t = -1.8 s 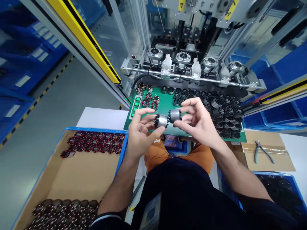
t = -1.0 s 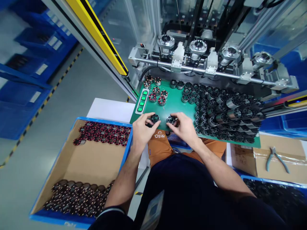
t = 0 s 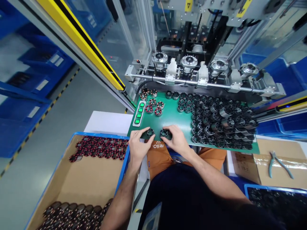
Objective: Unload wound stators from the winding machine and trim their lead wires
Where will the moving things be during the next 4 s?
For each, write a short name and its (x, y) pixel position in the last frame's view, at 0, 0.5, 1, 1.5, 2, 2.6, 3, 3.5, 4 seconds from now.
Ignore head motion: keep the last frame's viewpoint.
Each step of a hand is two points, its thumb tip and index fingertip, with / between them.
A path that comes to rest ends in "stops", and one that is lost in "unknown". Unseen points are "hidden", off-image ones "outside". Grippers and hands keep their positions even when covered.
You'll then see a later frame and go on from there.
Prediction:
bare stator core: (150, 134) (203, 74) (215, 60) (214, 63) (215, 67) stops
bare stator core: (165, 134) (290, 50) (262, 62) (261, 63) (254, 66) (252, 69) stops
left hand: (152, 135)/(149, 129) (206, 82)/(207, 67) (213, 68)/(217, 59) (210, 70)/(216, 60) (214, 76)/(219, 60) (165, 65)/(164, 53) (161, 65)/(161, 57) (192, 71)/(192, 57) (163, 112)/(157, 108)
right hand: (158, 141)/(160, 132) (249, 70)/(258, 53) (246, 63)/(252, 64) (245, 66)/(249, 64) (245, 68)/(252, 60) (244, 79)/(245, 67) (244, 82)/(246, 68) (220, 75)/(219, 60) (267, 77)/(267, 57)

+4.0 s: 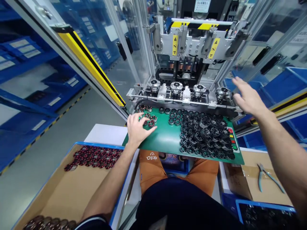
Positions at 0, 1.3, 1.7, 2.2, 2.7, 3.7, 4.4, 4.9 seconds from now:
stator with red windings: (152, 124) (186, 188) (191, 173) (193, 170) (192, 185) (185, 178) (183, 187) (184, 180)
left hand: (155, 123)/(150, 120) (177, 195)/(179, 187) (177, 186)/(181, 189) (174, 172)/(174, 170) (177, 169)/(177, 170) (188, 189)/(184, 170) (184, 186)/(185, 174) (185, 186)/(182, 171)
right hand: (233, 97)/(232, 83) (180, 203)/(179, 182) (183, 185)/(186, 171) (186, 178)/(188, 169) (184, 186)/(184, 174) (178, 183)/(184, 164) (189, 173)/(192, 175) (185, 182)/(185, 179)

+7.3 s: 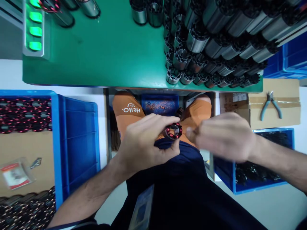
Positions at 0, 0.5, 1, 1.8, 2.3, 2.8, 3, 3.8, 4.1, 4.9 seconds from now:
stator with red windings: (173, 131) (179, 137) (177, 135) (174, 133) (144, 58) stops
stator with red windings: (58, 10) (58, 10) (58, 10) (58, 10) (58, 10) (53, 1) outside (184, 116) (184, 115) (189, 111)
left hand: (175, 137)/(179, 125) (177, 141)/(186, 140) (176, 138)/(182, 141) (176, 137)/(179, 131) (148, 65)/(140, 57) (74, 25)/(52, 4) (71, 10)/(53, 10) unknown
right hand: (182, 143)/(200, 147) (182, 148)/(190, 146) (189, 142)/(191, 142) (194, 140)/(205, 147) (172, 168)/(180, 163) (171, 160)/(176, 164) (168, 163)/(171, 164) (184, 118)/(183, 102) (182, 118)/(181, 104) (185, 117)/(189, 101)

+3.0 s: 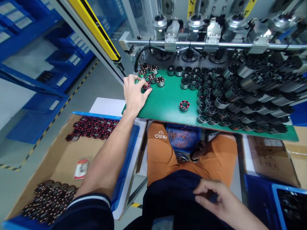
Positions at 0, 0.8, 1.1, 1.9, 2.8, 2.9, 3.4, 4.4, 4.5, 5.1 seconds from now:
stator with red windings: (146, 84) (213, 151) (213, 150) (216, 147) (206, 154) (206, 155) (202, 158) (199, 157) (199, 159) (206, 157)
right hand: (194, 197)/(196, 200) (213, 152)/(212, 140) (211, 152)/(210, 141) (214, 152)/(216, 139) (202, 159)/(205, 141) (201, 161)/(204, 141) (203, 159)/(206, 154) (202, 159)/(203, 151) (203, 158)/(203, 153) (212, 167)/(217, 167)

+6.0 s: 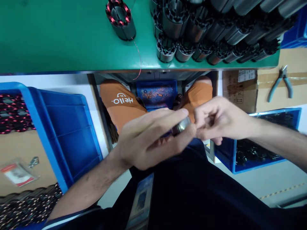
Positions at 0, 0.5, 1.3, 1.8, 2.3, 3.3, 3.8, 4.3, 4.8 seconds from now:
stator with red windings: (181, 127) (185, 125) (179, 126) (178, 125) (88, 47) (87, 19) stops
stator with copper windings: hidden hidden hidden hidden hidden (167, 125) (181, 84) (189, 79) (185, 93)
left hand: (182, 131)/(191, 127) (181, 130)/(191, 134) (185, 131)/(187, 119) (181, 129)/(186, 131) (108, 56)/(101, 56) unknown
right hand: (184, 140)/(198, 138) (193, 136)/(194, 137) (188, 146)/(209, 137) (188, 138)/(200, 138) unknown

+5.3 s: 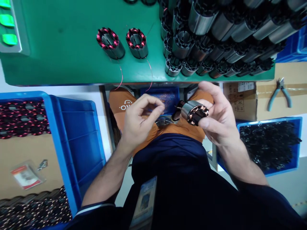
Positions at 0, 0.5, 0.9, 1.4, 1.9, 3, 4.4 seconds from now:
stator with copper windings: (195, 113) (178, 128) (167, 126) (165, 130) (174, 134) (179, 131) (188, 136)
left hand: (164, 107)/(162, 109) (185, 132)/(185, 111) (183, 125)/(173, 115) (186, 126)/(176, 117) (186, 128)/(184, 122) (187, 142)/(189, 129) (180, 134)/(190, 142)
right hand: (190, 123)/(196, 85) (178, 137)/(179, 113) (187, 132)/(193, 116) (181, 132)/(183, 124) (178, 132)/(181, 124) unknown

